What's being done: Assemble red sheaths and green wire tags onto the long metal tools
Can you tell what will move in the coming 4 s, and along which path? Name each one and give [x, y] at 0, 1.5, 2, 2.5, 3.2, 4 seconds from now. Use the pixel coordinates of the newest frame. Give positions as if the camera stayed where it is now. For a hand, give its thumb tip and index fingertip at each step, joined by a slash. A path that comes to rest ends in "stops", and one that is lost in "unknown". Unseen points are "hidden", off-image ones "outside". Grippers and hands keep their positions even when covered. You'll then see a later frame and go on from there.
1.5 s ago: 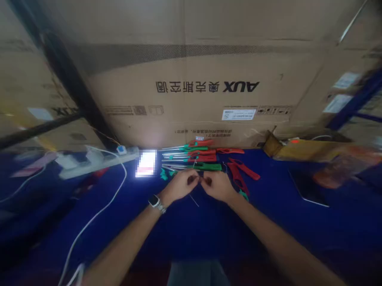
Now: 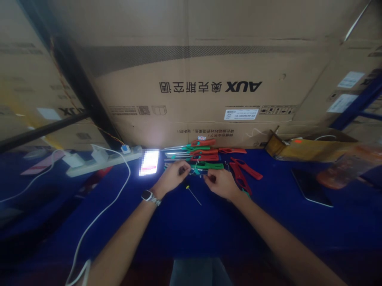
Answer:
red plastic handle sheath: [233, 151] [235, 149] [232, 150] [225, 150] [199, 169] [188, 167]
wire assembly with green tag: [196, 171] [219, 174] stops
left hand: [189, 169]/[191, 171] [222, 151]/[224, 152] [221, 151]/[225, 149] [216, 148]/[219, 140] [187, 155]/[189, 156] [177, 151]/[177, 155]
right hand: [206, 176]/[211, 183] [241, 156]/[237, 150] [237, 153]/[232, 150] [229, 156]/[225, 152] [207, 161]/[206, 169] [203, 158]/[195, 150]

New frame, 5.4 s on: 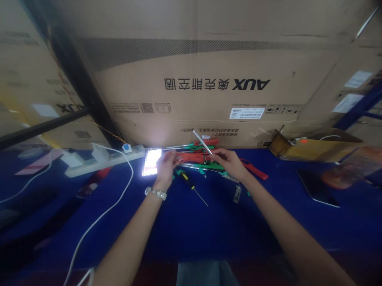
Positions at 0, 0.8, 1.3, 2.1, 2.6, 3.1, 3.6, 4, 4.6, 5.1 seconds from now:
red plastic handle sheath: [191, 158] [203, 178] stops
long metal tube: [202, 142] [189, 153] [188, 154] [190, 147] [187, 148] [187, 149] [182, 143] [179, 143] [175, 142] [174, 141]
wire assembly with green tag: [227, 175] hidden hidden hidden [203, 164] [200, 166] [199, 164] [200, 166] [203, 163] [204, 161]
left hand: [177, 149]/[174, 152] [197, 152]/[194, 153] [196, 154]/[193, 151] [202, 146]/[198, 151] [199, 146]/[194, 151] [201, 148]/[196, 154] [193, 142]/[187, 150] [190, 141]/[183, 149] stops
right hand: [210, 155]/[209, 157] [207, 167]/[203, 153] [207, 161]/[207, 162] [212, 154]/[209, 164] [208, 160]/[207, 160] [210, 159]/[206, 161] [204, 166]/[202, 154] [199, 173]/[201, 170] [204, 167]/[204, 166] [210, 165]/[213, 167]

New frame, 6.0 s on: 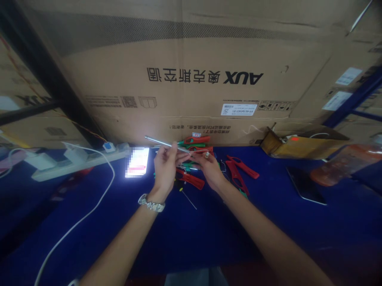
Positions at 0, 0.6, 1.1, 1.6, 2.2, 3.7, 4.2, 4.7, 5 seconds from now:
left hand: [180, 143]/[176, 150] [179, 143]/[174, 149] [181, 143]/[177, 149] [181, 143]/[176, 149] [177, 142]/[172, 150] [182, 146]/[181, 150] [194, 155]/[189, 155] [187, 151]/[180, 150] [190, 152]/[184, 153]
right hand: [193, 155]/[194, 155] [186, 161]/[188, 165] [193, 155]/[195, 162] [189, 162]/[189, 160] [199, 152]/[189, 155] [193, 164]/[188, 166] [194, 162]/[197, 162] [195, 167]/[194, 157] [195, 165]/[194, 155]

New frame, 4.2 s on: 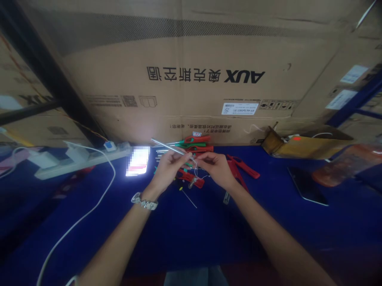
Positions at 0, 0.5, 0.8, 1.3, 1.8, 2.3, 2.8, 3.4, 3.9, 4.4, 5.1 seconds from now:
long metal tube: [169, 148] [161, 146] [164, 146] [160, 147] [167, 148] [163, 146] [161, 148] [155, 147] [155, 145] [152, 146] [156, 143]
wire assembly with green tag: [192, 168] [187, 168] [189, 169] [187, 168] [191, 169] [189, 169] [188, 169] [187, 168] [192, 160] [190, 160] [186, 166]
left hand: [193, 155]/[188, 154] [186, 150]/[179, 149] [189, 152]/[183, 152] [183, 148]/[179, 149] [190, 154]/[185, 154] [186, 151]/[180, 151] [185, 150]/[179, 150] [180, 146]/[174, 147] [180, 147]/[174, 147] [176, 145]/[170, 146] [179, 147]/[174, 146]
right hand: [193, 162]/[196, 162] [194, 167]/[194, 156] [194, 165]/[193, 154] [193, 164]/[193, 164] [192, 163]/[194, 163] [193, 166]/[193, 162] [194, 173]/[192, 153] [186, 177]/[189, 178] [199, 158]/[201, 161] [199, 156]/[198, 164] [197, 159]/[197, 163]

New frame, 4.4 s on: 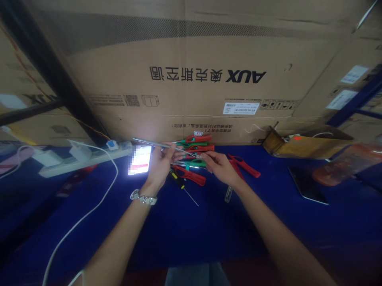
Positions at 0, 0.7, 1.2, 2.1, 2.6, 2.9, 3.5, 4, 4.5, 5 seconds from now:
long metal tube: [155, 144] [159, 142] [161, 141] [163, 143] [164, 144] [166, 146] [170, 146] [171, 147] [171, 147] [174, 148]
left hand: [179, 144]/[173, 144] [181, 146]/[176, 145] [185, 147]/[180, 145] [186, 149]/[182, 145] [188, 151]/[183, 144] [187, 151]/[181, 141] [194, 156]/[188, 145] [194, 156]/[187, 147] [193, 155]/[187, 146] [195, 157]/[191, 150]
right hand: [201, 154]/[200, 162] [199, 157]/[199, 161] [194, 163]/[198, 164] [190, 169]/[199, 166] [193, 166]/[198, 166] [195, 163]/[197, 164] [197, 162]/[195, 160] [197, 164]/[197, 163] [197, 162]/[197, 162] [195, 164]/[201, 170]

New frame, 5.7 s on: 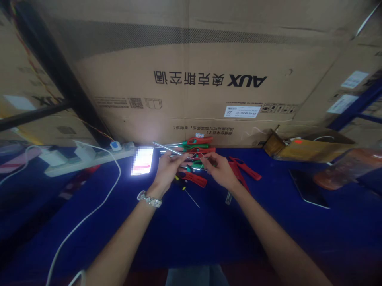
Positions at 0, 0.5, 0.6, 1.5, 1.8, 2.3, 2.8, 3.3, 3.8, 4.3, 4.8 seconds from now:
long metal tube: [169, 149] [167, 152] [166, 151] [165, 149] [165, 149] [165, 147] [168, 147] [165, 147] [160, 146] [161, 149] [163, 154]
wire assembly with green tag: [195, 163] [191, 166] [190, 167] [189, 167] [188, 167] [189, 167] [193, 166] [191, 167] [188, 167] stops
left hand: [190, 154]/[183, 150] [187, 151]/[181, 149] [185, 150]/[179, 149] [182, 149]/[176, 146] [185, 151]/[180, 146] [185, 151]/[181, 144] [188, 153]/[183, 149] [187, 152]/[181, 147] [184, 150]/[177, 147] [181, 153]/[175, 150] [181, 157]/[175, 154]
right hand: [201, 159]/[201, 161] [203, 167]/[202, 162] [194, 167]/[197, 171] [197, 164]/[196, 161] [197, 161]/[194, 163] [208, 153]/[194, 162] [197, 160]/[201, 158] [198, 160]/[197, 160] [191, 170]/[196, 165] [192, 173]/[194, 172] [191, 176]/[193, 176]

